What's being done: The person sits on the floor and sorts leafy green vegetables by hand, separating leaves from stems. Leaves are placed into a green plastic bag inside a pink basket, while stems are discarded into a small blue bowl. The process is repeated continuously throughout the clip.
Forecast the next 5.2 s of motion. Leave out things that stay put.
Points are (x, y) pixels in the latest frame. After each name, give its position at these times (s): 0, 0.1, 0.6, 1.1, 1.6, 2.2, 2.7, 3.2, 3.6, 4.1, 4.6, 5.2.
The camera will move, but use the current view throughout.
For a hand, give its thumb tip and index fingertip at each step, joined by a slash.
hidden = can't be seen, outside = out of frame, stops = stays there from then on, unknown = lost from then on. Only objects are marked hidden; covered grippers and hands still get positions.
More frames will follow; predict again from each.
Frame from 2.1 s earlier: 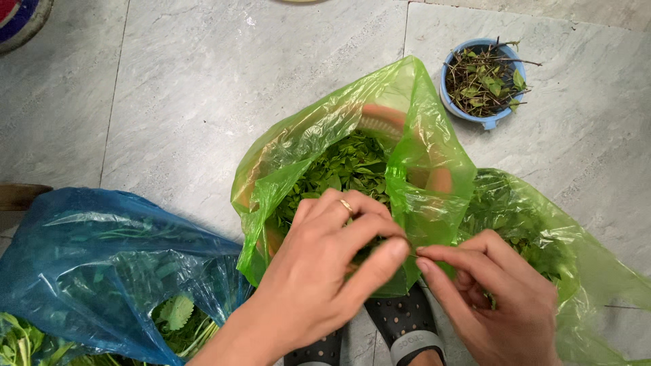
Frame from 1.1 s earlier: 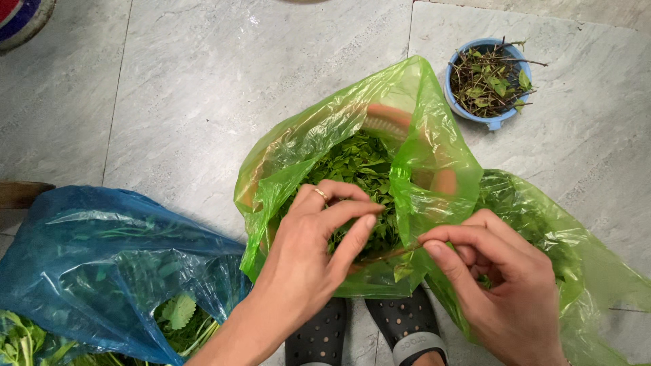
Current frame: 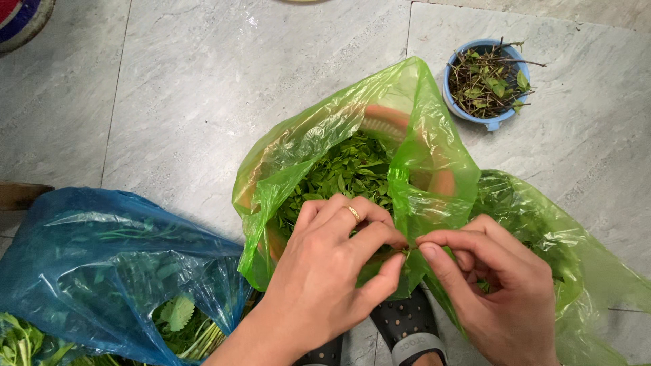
thin herb stem with few leaves: (409, 250) (410, 249) (407, 248) (412, 236) (440, 223) (404, 269) (397, 271) (522, 153) (541, 55) hidden hidden hidden
single green leaf: hidden hidden hidden hidden hidden (389, 225) (419, 236) (539, 139) (567, 50) hidden hidden hidden
left hand: (402, 256)/(401, 244) (403, 253)/(401, 244) (399, 257)/(403, 247) (352, 207)/(335, 228) (386, 227)/(385, 225) (376, 218)/(383, 209) (411, 237)/(420, 226) (358, 225)/(360, 215) (300, 256)/(345, 187) (325, 237)/(338, 178) (355, 238)/(369, 224) (362, 240)/(373, 226)
right hand: (424, 248)/(422, 239) (424, 249)/(423, 240) (422, 249)/(418, 240) (462, 232)/(454, 227) (496, 218)/(484, 217) (437, 251)/(432, 256) (428, 252)/(424, 256) (558, 148)/(548, 154) (569, 44)/(575, 53) (572, 108)/(579, 104) (543, 281)/(540, 302) (513, 323)/(511, 331)

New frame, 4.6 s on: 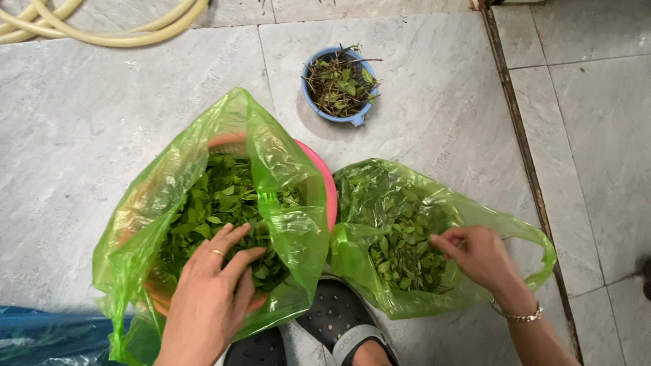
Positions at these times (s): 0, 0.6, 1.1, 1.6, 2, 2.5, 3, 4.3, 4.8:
leafy herb sprig with long brown stem: hidden hidden (425, 243) (435, 246) (429, 242) (294, 275) (250, 285) (258, 266) (261, 269)
left hand: (250, 267)/(260, 248) (256, 266)/(264, 248) (251, 265)/(259, 249) (247, 265)/(255, 247) (244, 257)/(245, 243) (255, 296)/(257, 255) (237, 287)/(238, 284) (241, 275)/(245, 269) (224, 266)/(238, 248)
right hand: (434, 239)/(439, 256) (424, 283)/(426, 290) (462, 244)/(467, 255) (488, 227)/(495, 251) (498, 217)/(510, 248) (307, 251)/(335, 272) (271, 248)/(293, 265) (271, 249)/(278, 257) (293, 221)/(290, 225)

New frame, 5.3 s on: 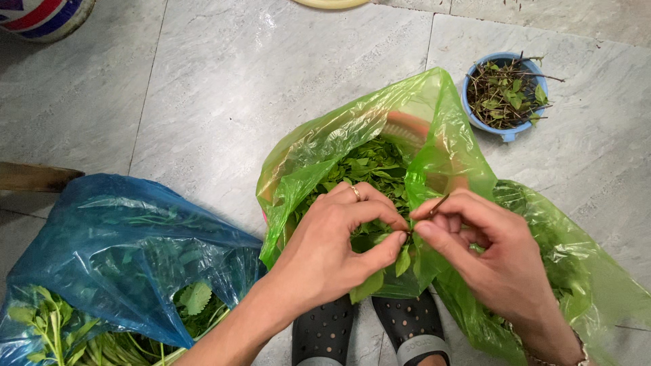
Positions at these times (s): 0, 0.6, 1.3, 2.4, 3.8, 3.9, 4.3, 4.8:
leafy herb sprig with long brown stem: (407, 236) (409, 240) (414, 229) (422, 224) (446, 215) (449, 213) (468, 205) (436, 217)
left hand: (400, 236)/(403, 234) (382, 205)/(395, 198) (405, 235)/(409, 227) (395, 238)/(396, 235) (395, 223)/(399, 221) (386, 206)/(391, 206) (415, 237)/(419, 219) (405, 218)/(411, 217)
right hand: (418, 227)/(414, 222) (423, 224)/(430, 238) (425, 224)/(433, 231) (450, 210)/(445, 214) (424, 225)/(427, 223) (431, 220)/(433, 215) (445, 209)/(442, 208) (441, 220)/(447, 215)

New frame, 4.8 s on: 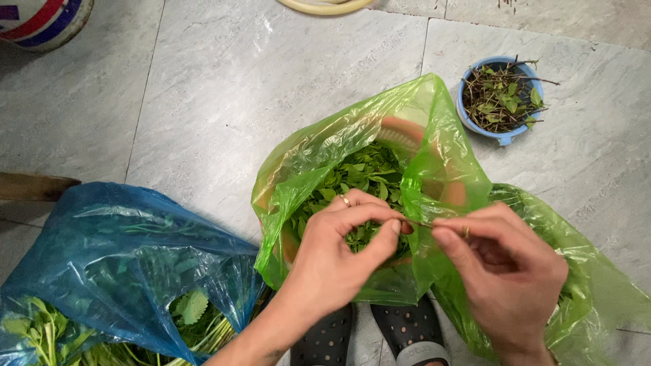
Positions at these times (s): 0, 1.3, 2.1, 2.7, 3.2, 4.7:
left hand: (398, 226)/(404, 225) (357, 231)/(364, 253) (369, 243)/(371, 263) (374, 248)/(375, 266) (373, 250)/(374, 267) (378, 254)/(377, 271)
right hand: (435, 227)/(441, 222) (547, 322)/(543, 320) (546, 300)/(546, 294) (526, 276)/(528, 271) (537, 282)/(538, 273) (511, 250)/(512, 240)

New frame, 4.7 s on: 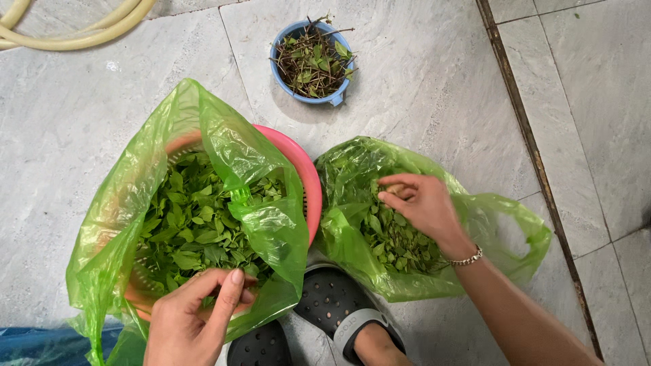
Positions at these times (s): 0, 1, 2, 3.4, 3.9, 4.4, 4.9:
leafy herb sprig: hidden hidden hidden hidden hidden (408, 244) (423, 211)
left hand: (239, 277)/(254, 289) (244, 281)/(259, 290) (252, 276)/(260, 295) (247, 284)/(260, 289) stops
right hand: (379, 195)/(378, 185) (372, 204)/(370, 203) (319, 52)/(322, 37) (406, 250)/(410, 256) (418, 242)/(419, 231) (410, 250)/(410, 254) (473, 198)/(475, 206)

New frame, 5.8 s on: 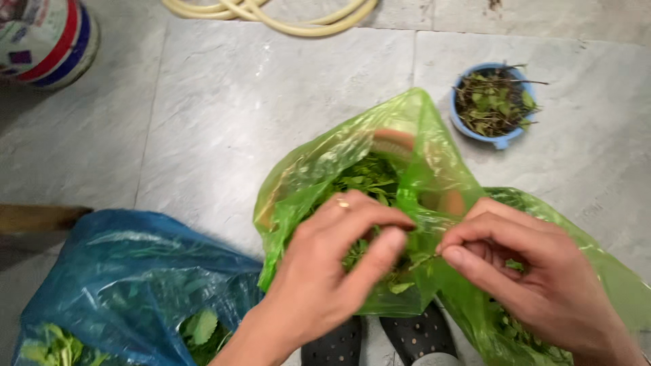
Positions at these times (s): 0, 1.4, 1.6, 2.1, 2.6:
leafy herb sprig: (409, 266) (394, 243) (393, 241) (380, 268) (386, 259)
left hand: (397, 239)/(408, 225) (390, 243)/(381, 233) (386, 244)/(382, 236) (361, 219)/(368, 223) (380, 257)/(383, 255)
right hand: (446, 255)/(440, 256) (409, 231)/(416, 242) (405, 234)/(407, 238) (416, 227)/(413, 223) (421, 221)/(419, 219)

